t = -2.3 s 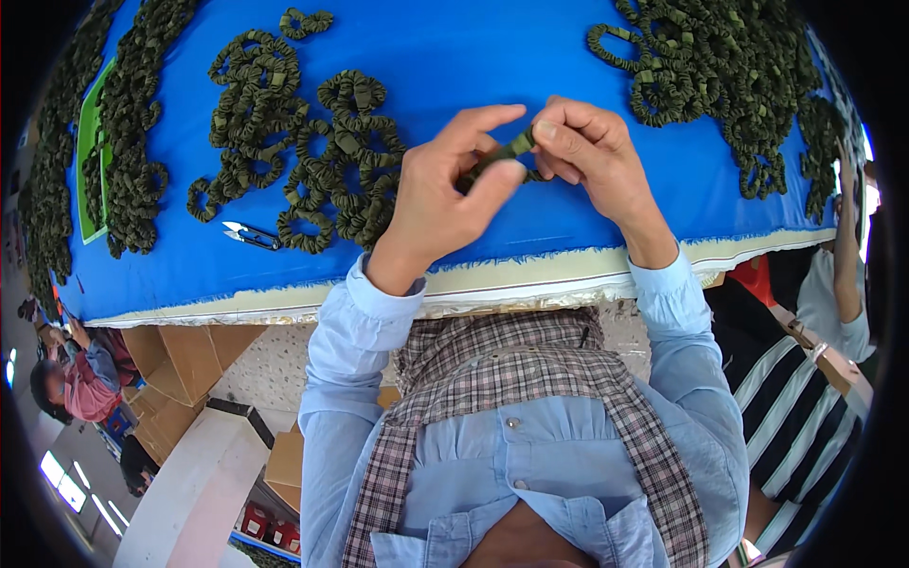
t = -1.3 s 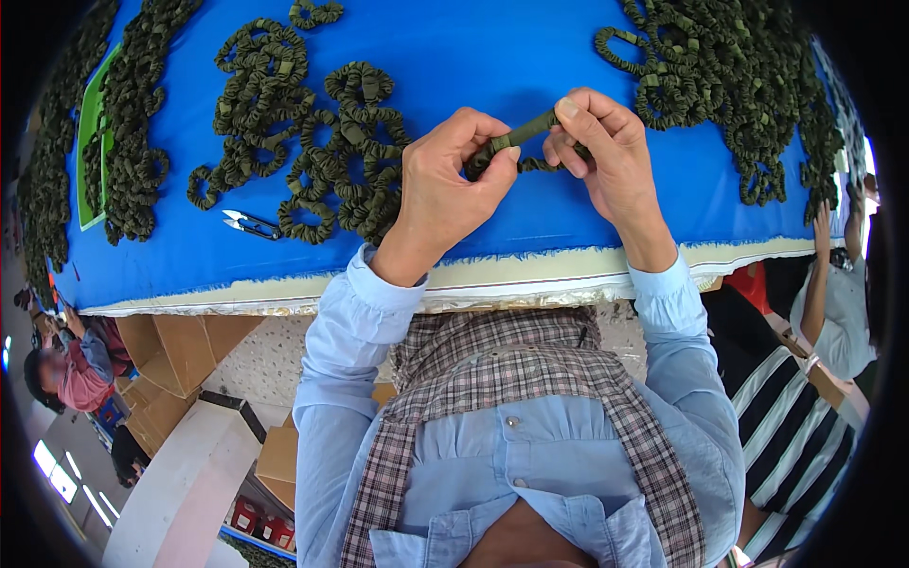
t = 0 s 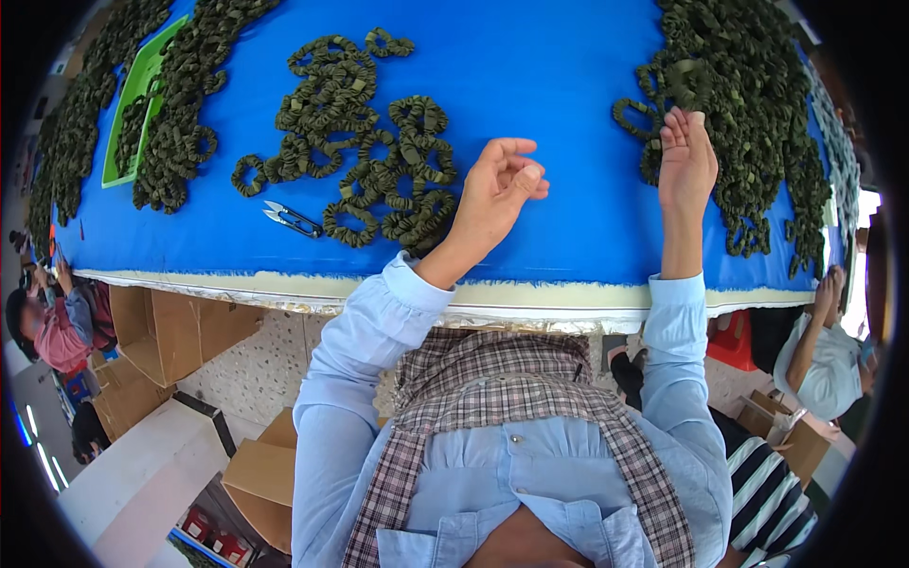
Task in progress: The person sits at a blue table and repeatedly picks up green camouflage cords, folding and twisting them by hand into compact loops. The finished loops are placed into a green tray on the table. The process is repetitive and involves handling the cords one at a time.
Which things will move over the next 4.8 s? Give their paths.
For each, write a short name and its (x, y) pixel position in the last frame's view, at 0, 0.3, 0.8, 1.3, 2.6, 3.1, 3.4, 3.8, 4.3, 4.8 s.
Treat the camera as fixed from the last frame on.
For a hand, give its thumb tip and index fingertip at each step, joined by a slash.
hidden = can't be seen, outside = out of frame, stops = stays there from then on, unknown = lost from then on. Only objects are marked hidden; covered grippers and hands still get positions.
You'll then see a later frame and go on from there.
green ruched fabric loop: (686, 82) (632, 28) (632, 28) (632, 28) hidden hidden hidden hidden hidden hidden
green ruched fabric loop: (426, 116) (426, 116) (426, 116) (465, 103) (559, 154) (565, 154) (560, 155) (551, 175) (559, 163) (547, 172)
left hand: (536, 165)/(534, 150) (517, 155)/(519, 164) (511, 154)/(516, 162) (510, 157)/(514, 160) (516, 157)/(521, 148) (503, 162)/(501, 163) (503, 155)/(498, 157) (530, 164)/(526, 163) (501, 151)/(497, 164) (499, 148)/(500, 142)
right hand: (687, 116)/(677, 106) (473, 93)/(455, 83) (533, 17)/outside (466, 103)/(463, 93) (578, 149)/(561, 136) (601, 137)/(584, 147) (593, 138)/(573, 148) (552, 165)/(541, 163) (593, 139)/(578, 145) (562, 148)/(553, 143)

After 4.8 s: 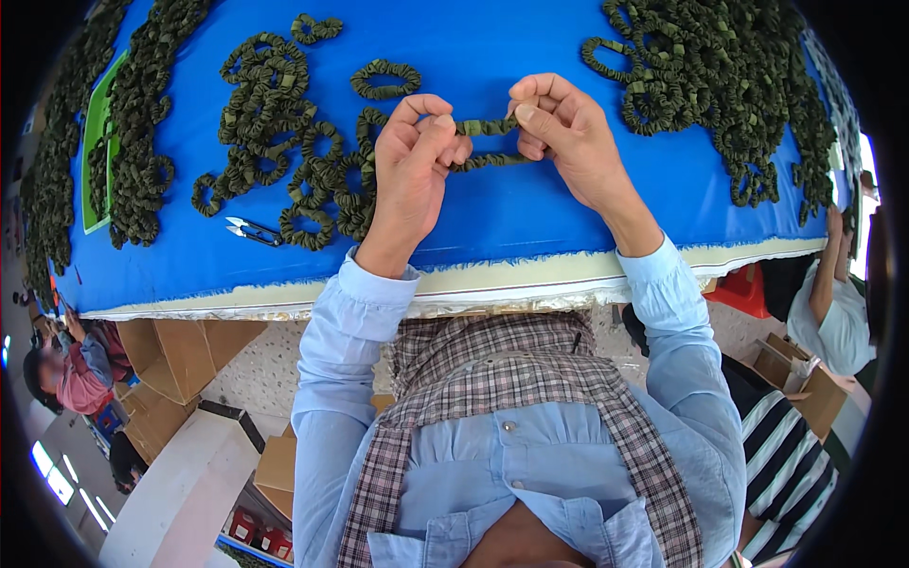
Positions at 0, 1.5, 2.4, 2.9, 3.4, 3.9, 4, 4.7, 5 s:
green ruched fabric loop: (490, 143) (501, 148) (504, 154) (502, 152) (502, 155) (501, 151) (499, 151) (504, 146) (512, 146)
left hand: (447, 116)/(449, 109) (473, 122)/(473, 144) (482, 131)/(476, 148) (466, 125)/(462, 140) (461, 129)/(457, 136) (468, 129)/(471, 143) (465, 129)/(471, 142) (466, 128)/(480, 130) (466, 132)/(480, 127)
right hand: (524, 104)/(514, 100) (486, 151)/(488, 127) (514, 112)/(497, 96) (481, 154)/(478, 129) (511, 143)/(506, 118) (510, 127)/(511, 121) (505, 133)/(505, 118) (533, 116)/(519, 98) (546, 110)/(532, 91)

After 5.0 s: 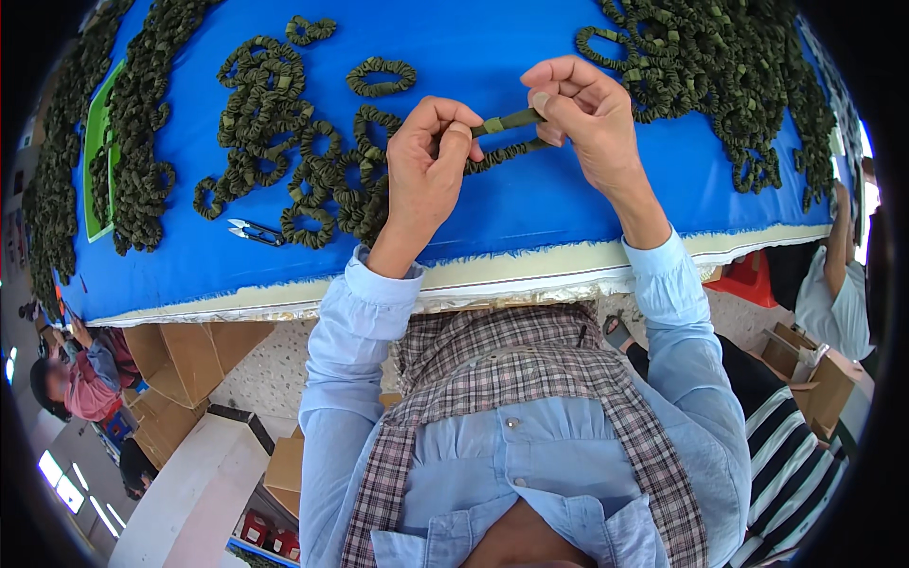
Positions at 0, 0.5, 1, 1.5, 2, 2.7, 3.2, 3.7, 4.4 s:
green ruched fabric loop: (507, 138) (497, 143) (492, 146) (498, 142) (486, 137) (478, 137) (470, 126) (486, 141) (498, 142)
left hand: (462, 126)/(475, 120) (459, 124)/(458, 109) (492, 135)/(493, 132) (477, 122)/(476, 135) (443, 110)/(454, 122) (449, 107)/(456, 106) (427, 102)/(433, 105) (465, 113)/(464, 113) (468, 121)/(464, 127)
right hand: (541, 100)/(526, 82) (495, 140)/(495, 127) (514, 101)/(497, 78) (488, 143)/(486, 112) (510, 126)/(519, 119) (506, 131)/(489, 87) (507, 128)/(490, 92) (499, 112)/(484, 93) (486, 139)/(479, 129)

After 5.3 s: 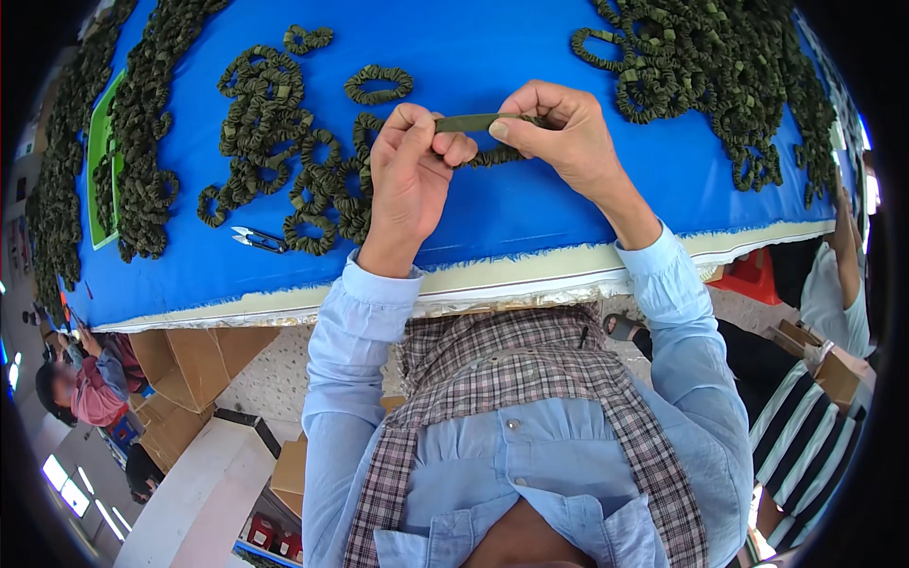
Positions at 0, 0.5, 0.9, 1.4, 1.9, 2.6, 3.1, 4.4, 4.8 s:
green ruched fabric loop: (486, 139) (500, 147) (492, 144) (488, 149) (483, 149) (490, 159) (493, 154) (507, 157) (498, 155)
left hand: (425, 112)/(430, 123) (459, 121)/(464, 140) (447, 123)/(457, 128) (468, 129)/(474, 127) (441, 124)/(447, 123) (464, 131)/(466, 134) (443, 124)/(454, 127) (475, 129)/(477, 137) (456, 128)/(455, 121)
right hand: (498, 130)/(497, 123) (485, 151)/(483, 118) (497, 144)/(494, 132) (501, 143)/(491, 110) (501, 146)/(501, 112) (508, 147)/(503, 136) (513, 135)/(509, 122) (505, 140)/(498, 137) (507, 141)/(501, 129)

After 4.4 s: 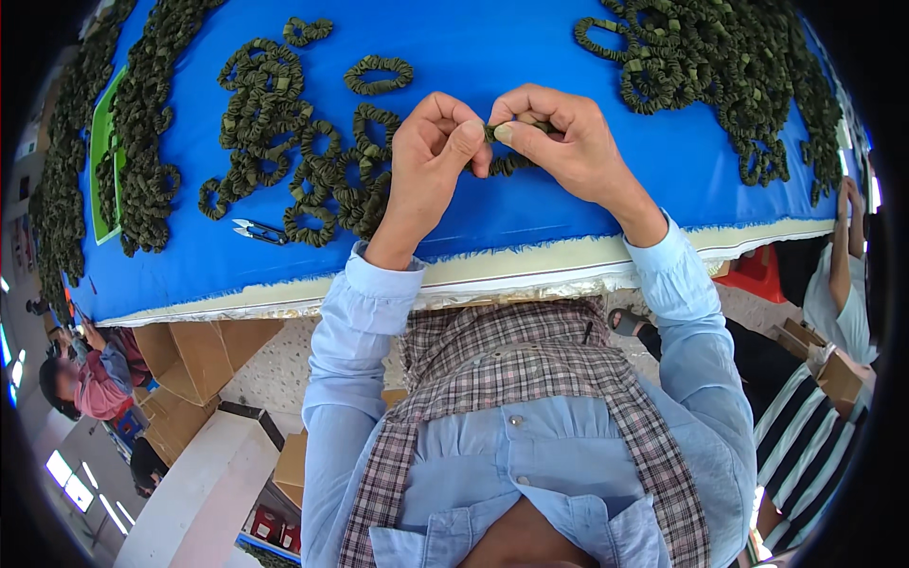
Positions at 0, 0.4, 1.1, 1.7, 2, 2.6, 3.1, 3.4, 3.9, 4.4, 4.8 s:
green ruched fabric loop: (507, 146) (498, 145) (503, 142) (501, 142) (504, 145) (489, 141) (496, 139) (497, 143) (492, 148) (497, 137) (490, 139)
left hand: (475, 118)/(477, 127) (456, 118)/(455, 111) (465, 125)/(457, 111) (464, 128)/(454, 116) (479, 129)/(477, 123) (477, 130)/(471, 130) (468, 121)/(470, 127) (468, 123)/(466, 133) (476, 125)/(468, 133) (470, 119)/(460, 116) (454, 116)/(441, 117)
right hand: (506, 130)/(499, 127) (507, 131)/(501, 119) (498, 145)/(500, 130) (492, 145)/(492, 136) (502, 146)/(504, 131) (503, 142)/(504, 127) (501, 135)/(500, 125) (498, 139)/(497, 128) (497, 144)/(495, 135) (481, 155)/(479, 120) (486, 148)/(487, 131)

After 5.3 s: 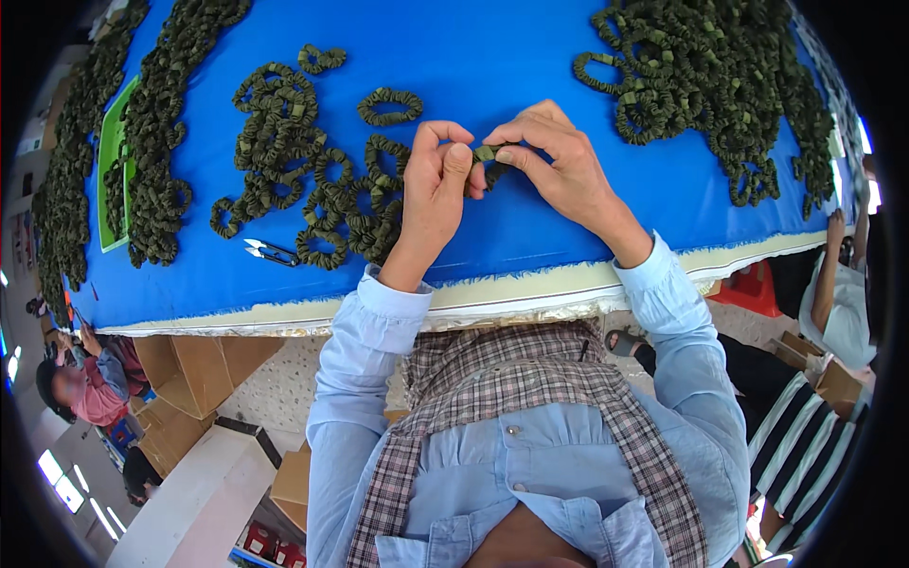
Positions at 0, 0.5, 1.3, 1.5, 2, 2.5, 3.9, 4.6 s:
green ruched fabric loop: (389, 108) (389, 108) (490, 141) (497, 142) (502, 152) (517, 175) (512, 166) (502, 166)
left hand: (467, 142)/(464, 139) (468, 141)/(464, 132) (462, 137)/(465, 133) (470, 137)/(472, 134) (477, 118)/(481, 109) (482, 147)/(494, 141) (487, 142)/(493, 139) (525, 157)/(517, 143)
right hand: (505, 151)/(497, 136) (477, 54)/(476, 36) (507, 126)/(495, 112) (512, 121)/(497, 119) (504, 148)/(503, 147) (564, 125)/(564, 157) (530, 141)/(531, 152) (535, 139)/(544, 160)

